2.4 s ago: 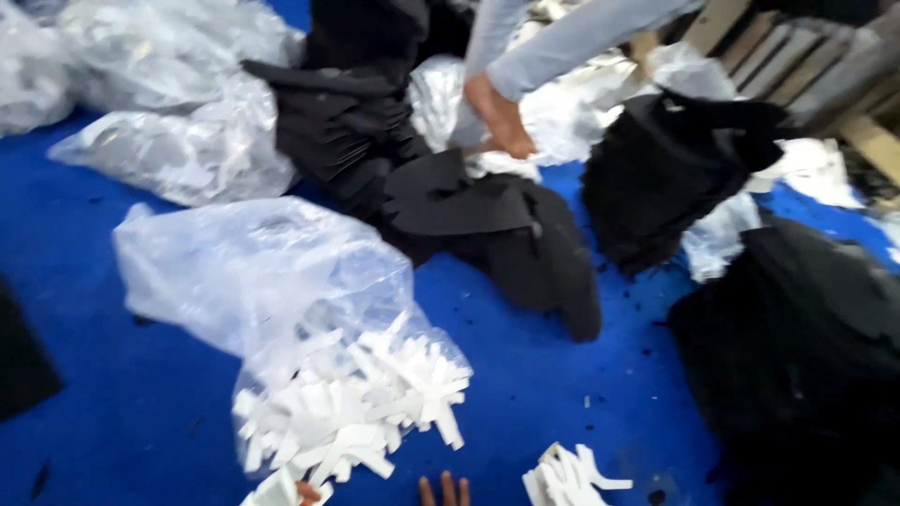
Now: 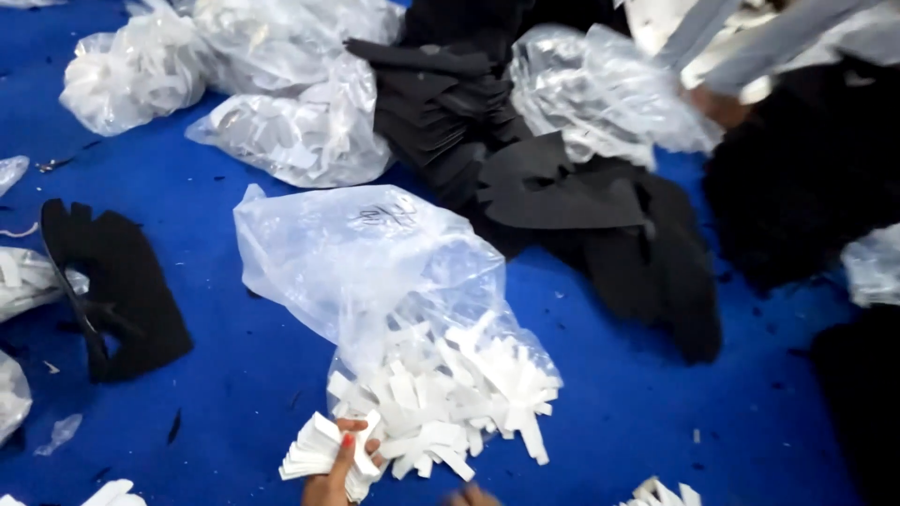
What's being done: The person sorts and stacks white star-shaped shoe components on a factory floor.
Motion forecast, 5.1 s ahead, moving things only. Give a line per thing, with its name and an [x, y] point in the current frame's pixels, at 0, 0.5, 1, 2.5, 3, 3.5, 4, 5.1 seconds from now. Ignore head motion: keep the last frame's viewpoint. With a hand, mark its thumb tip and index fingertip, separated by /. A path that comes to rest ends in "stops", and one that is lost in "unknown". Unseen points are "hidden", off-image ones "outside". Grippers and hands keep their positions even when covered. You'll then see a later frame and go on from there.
bundle of white Y-shaped pieces: [329, 453] [310, 448] [318, 496] [324, 479] [332, 476] [326, 472] [323, 474] [337, 479]
white Y-shaped piece: hidden hidden [466, 489] outside outside stops
left hand: [347, 434]/[357, 425] [327, 433]/[338, 419] [338, 474]/[353, 460] [354, 463]/[366, 450] [359, 459]/[368, 446] [354, 459]/[362, 446] stops

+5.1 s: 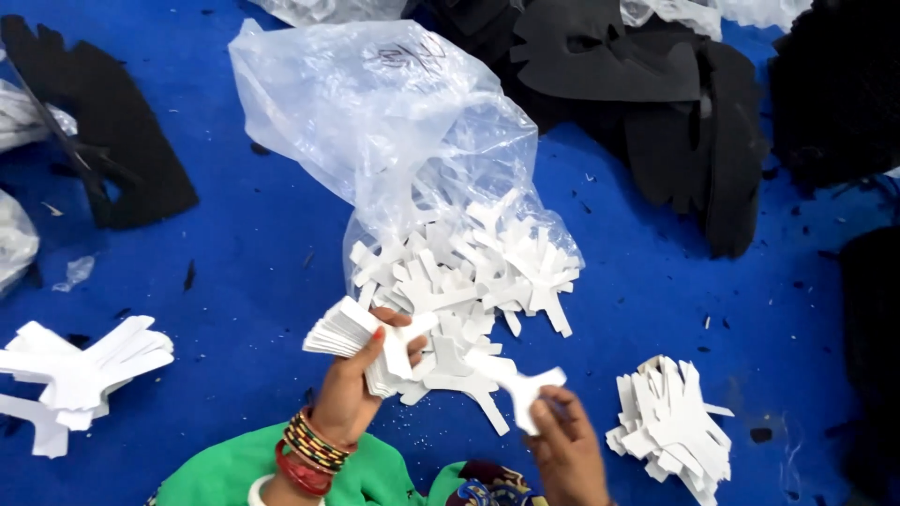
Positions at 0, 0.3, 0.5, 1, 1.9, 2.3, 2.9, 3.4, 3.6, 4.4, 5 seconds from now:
bundle of white Y-shaped pieces: [364, 340] [390, 354] [382, 354] [361, 338] [368, 346] [392, 357] [353, 328] [367, 328] [366, 328] stops
white Y-shaped piece: [520, 387] [434, 348] [427, 356] [394, 335] [396, 348] [415, 369] hidden hidden hidden hidden hidden
white Y-shaped piece: hidden hidden hidden [474, 374] [514, 414] [513, 420] [384, 329] [397, 335] [394, 331] stops
left hand: [377, 328]/[391, 314] [408, 353]/[424, 327] [403, 343]/[416, 326] [390, 336]/[393, 320] [392, 341]/[397, 331] [417, 356]/[429, 343] [375, 327]/[383, 309] [391, 325]/[399, 310] [391, 323]/[400, 310] [381, 319]/[388, 306] [380, 320]/[385, 303]
right hand: [529, 409]/[533, 395] [453, 368]/[455, 358] [453, 375]/[454, 362] [477, 399]/[493, 379] [531, 417]/[531, 401] [525, 414]/[517, 399] [491, 368]/[494, 353] [486, 399]/[490, 371] [491, 408]/[497, 378] [480, 413]/[482, 406] [475, 418]/[485, 405]

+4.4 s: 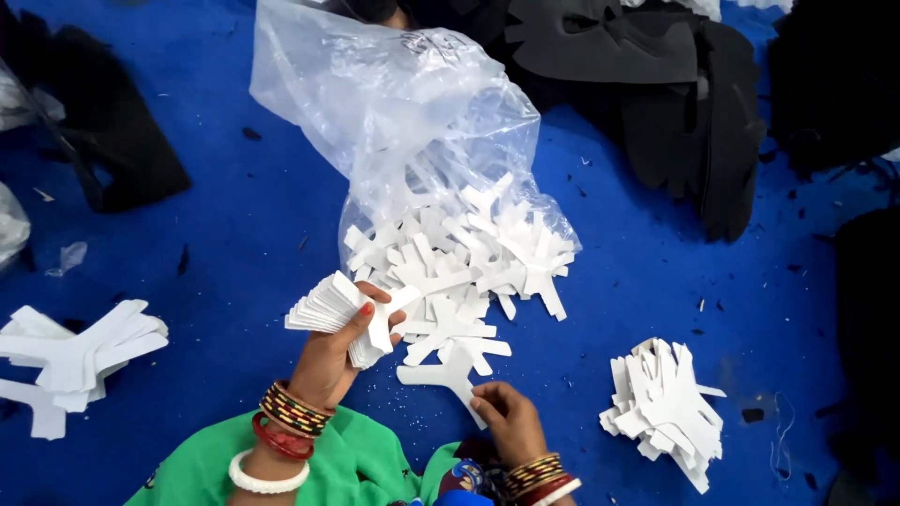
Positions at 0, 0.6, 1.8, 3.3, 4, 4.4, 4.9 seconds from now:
bundle of white Y-shaped pieces: [347, 315] [349, 313] [349, 316] [351, 322] [360, 322] [401, 353] [372, 348]
white Y-shaped piece: [377, 315] [378, 315] [379, 317] [382, 326] [391, 326] hidden hidden
white Y-shaped piece: [454, 372] [457, 374] [678, 391] stops
white Y-shaped piece: hidden hidden [453, 331] [495, 365] [744, 409] [470, 358] [415, 347]
left hand: [369, 306]/[377, 293] [369, 307]/[374, 290] [369, 306]/[376, 295] [376, 312]/[384, 300] [385, 314]/[393, 301] [430, 353]/[442, 332] [383, 327]/[405, 318]
right hand: [475, 401]/[477, 394] [470, 405]/[480, 393] [572, 385]/[578, 373] [511, 370]/[506, 362] [745, 427]/[743, 426] [482, 380]/[479, 374] [547, 391]/[549, 389]

